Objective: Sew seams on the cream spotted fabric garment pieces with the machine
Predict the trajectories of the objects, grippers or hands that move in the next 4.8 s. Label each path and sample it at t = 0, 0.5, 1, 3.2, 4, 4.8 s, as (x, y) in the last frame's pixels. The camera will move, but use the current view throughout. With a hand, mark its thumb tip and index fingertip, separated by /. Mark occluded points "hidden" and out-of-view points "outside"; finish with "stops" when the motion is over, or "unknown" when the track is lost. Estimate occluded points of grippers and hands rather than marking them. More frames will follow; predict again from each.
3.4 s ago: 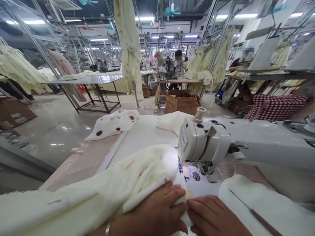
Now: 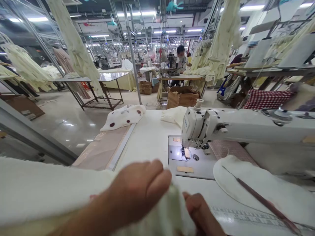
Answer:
cream spotted fabric garment piece: (94, 193) (126, 169) (123, 173) (133, 161) (139, 162) (137, 159)
left hand: (167, 172)/(170, 176) (161, 153)/(165, 155) (174, 161)/(175, 163) (186, 173)/(185, 157) (185, 168)/(183, 172) (184, 162)/(184, 159)

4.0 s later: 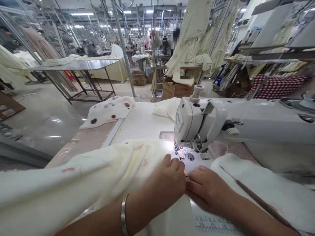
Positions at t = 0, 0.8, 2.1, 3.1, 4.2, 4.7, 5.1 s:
cream spotted fabric garment piece: (121, 170) (119, 165) (119, 159) (120, 163) (125, 153) (125, 153) (124, 155)
left hand: (178, 175)/(175, 180) (177, 167)/(176, 162) (174, 168)/(175, 159) (175, 176)/(175, 171) (176, 162)/(176, 148) (177, 162)/(175, 163) (177, 163)/(175, 166)
right hand: (188, 188)/(186, 188) (185, 178)/(182, 175) (183, 176)/(177, 172) (184, 181)/(179, 180) (181, 168)/(180, 167) (180, 170)/(181, 171) (192, 153)/(187, 156)

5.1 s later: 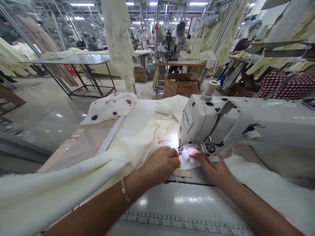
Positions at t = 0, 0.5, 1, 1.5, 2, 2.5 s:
cream spotted fabric garment piece: (125, 155) (128, 147) (124, 158) (118, 152) outside outside
left hand: (180, 164)/(178, 167) (172, 149)/(174, 153) (176, 171)/(177, 162) (157, 139)/(159, 139) outside (88, 163)/(89, 162)
right hand: (196, 154)/(191, 157) (192, 155)/(190, 156) (187, 179)/(179, 177) (188, 172)/(184, 174) (185, 191)/(176, 189) (234, 211)/(223, 186)

